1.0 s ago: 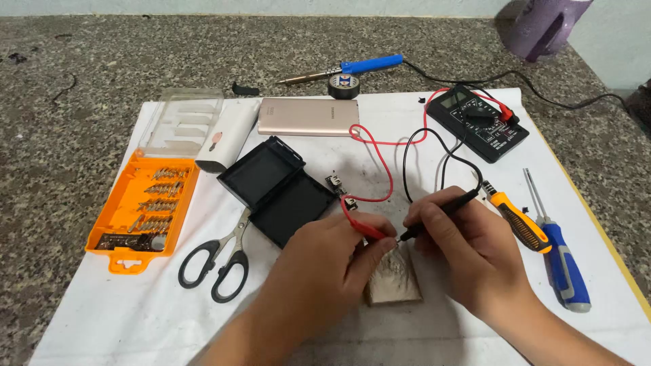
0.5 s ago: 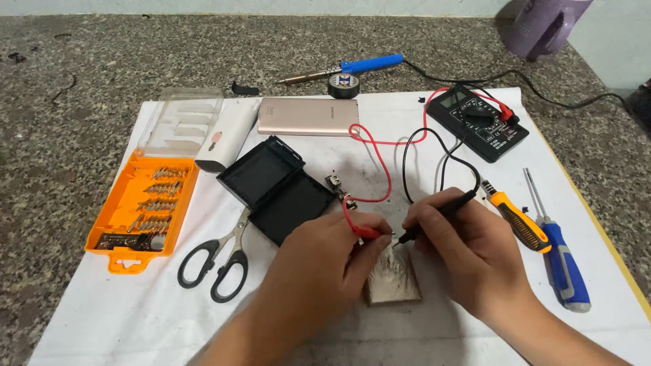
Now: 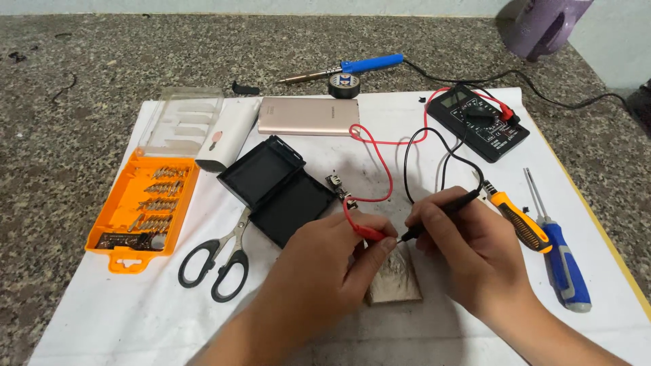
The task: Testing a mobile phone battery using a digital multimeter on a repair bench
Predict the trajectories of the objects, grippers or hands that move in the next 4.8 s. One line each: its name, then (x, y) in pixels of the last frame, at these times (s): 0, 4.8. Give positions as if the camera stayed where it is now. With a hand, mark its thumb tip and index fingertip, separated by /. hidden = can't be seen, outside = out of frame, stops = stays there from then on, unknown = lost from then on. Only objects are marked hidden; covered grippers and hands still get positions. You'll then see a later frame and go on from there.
black multimeter test probe: (441, 215) (413, 192)
left hand: (391, 246)/(392, 250) (397, 244)/(409, 231)
right hand: (430, 206)/(415, 222) (484, 266)/(479, 284)

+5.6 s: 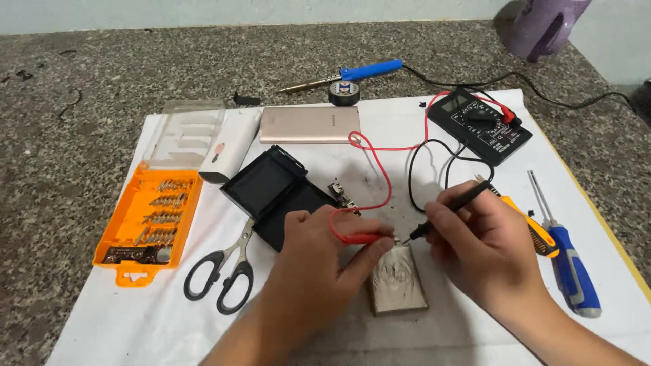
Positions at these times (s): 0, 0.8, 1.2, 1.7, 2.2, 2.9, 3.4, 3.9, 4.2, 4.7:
left hand: (389, 246)/(394, 234) (394, 250)/(401, 246) (393, 252)/(401, 249) (395, 254)/(401, 249) (391, 251)/(398, 247) (394, 251)/(399, 244) (390, 242)/(395, 237) stops
right hand: (433, 206)/(436, 216) (428, 211)/(430, 217) (433, 210)/(431, 220) (428, 215)/(420, 223) (429, 213)/(424, 221) (423, 216)/(418, 216) (429, 213)/(420, 208) (429, 215)/(419, 211) stops

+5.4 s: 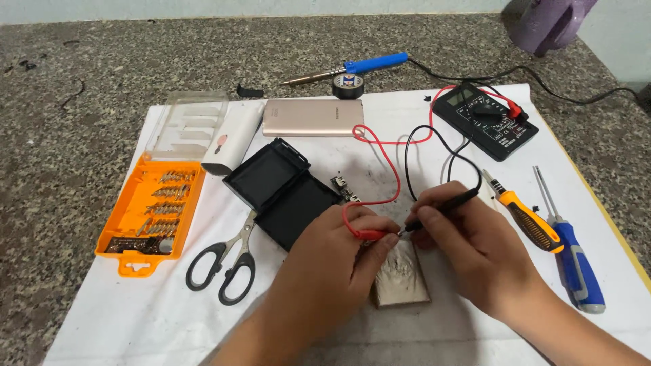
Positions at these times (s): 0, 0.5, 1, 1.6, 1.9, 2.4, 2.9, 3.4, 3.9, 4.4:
right hand: (429, 212)/(419, 212) (428, 211)/(421, 216) (431, 210)/(424, 215) (434, 213)/(424, 219) (431, 211)/(423, 219) (437, 206)/(430, 215) (433, 210)/(425, 217) (433, 208)/(428, 220) stops

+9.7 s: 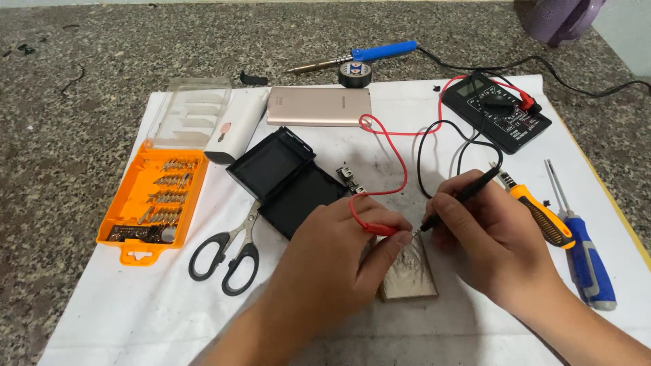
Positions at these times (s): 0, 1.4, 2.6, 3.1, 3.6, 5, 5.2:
red multimeter test lead clip: (381, 230) (377, 226) (373, 221) stops
black multimeter test probe: (460, 198) (479, 210) (449, 210) (447, 212) (446, 215) stops
left hand: (409, 239)/(409, 235) (406, 233)/(406, 235) (400, 237)/(399, 232) (398, 234)/(398, 233) (398, 233)/(399, 231) (394, 233)/(390, 233) (392, 234)/(391, 236)
right hand: (445, 197)/(440, 207) (457, 206)/(444, 211) (431, 212)/(424, 216) (424, 221)/(419, 221) (419, 225)/(412, 230) (431, 223)/(423, 228) (431, 223)/(419, 230)

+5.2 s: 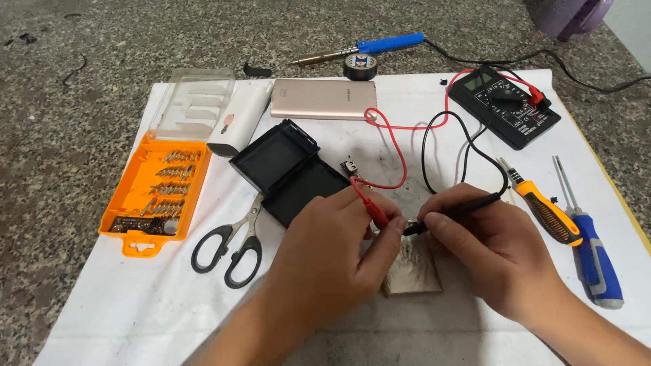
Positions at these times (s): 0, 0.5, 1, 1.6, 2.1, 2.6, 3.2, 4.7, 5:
right hand: (436, 218)/(425, 225) (439, 215)/(431, 216) (439, 213)/(431, 217) (443, 213)/(435, 213) (442, 212)/(435, 213) (442, 215)/(434, 217) stops

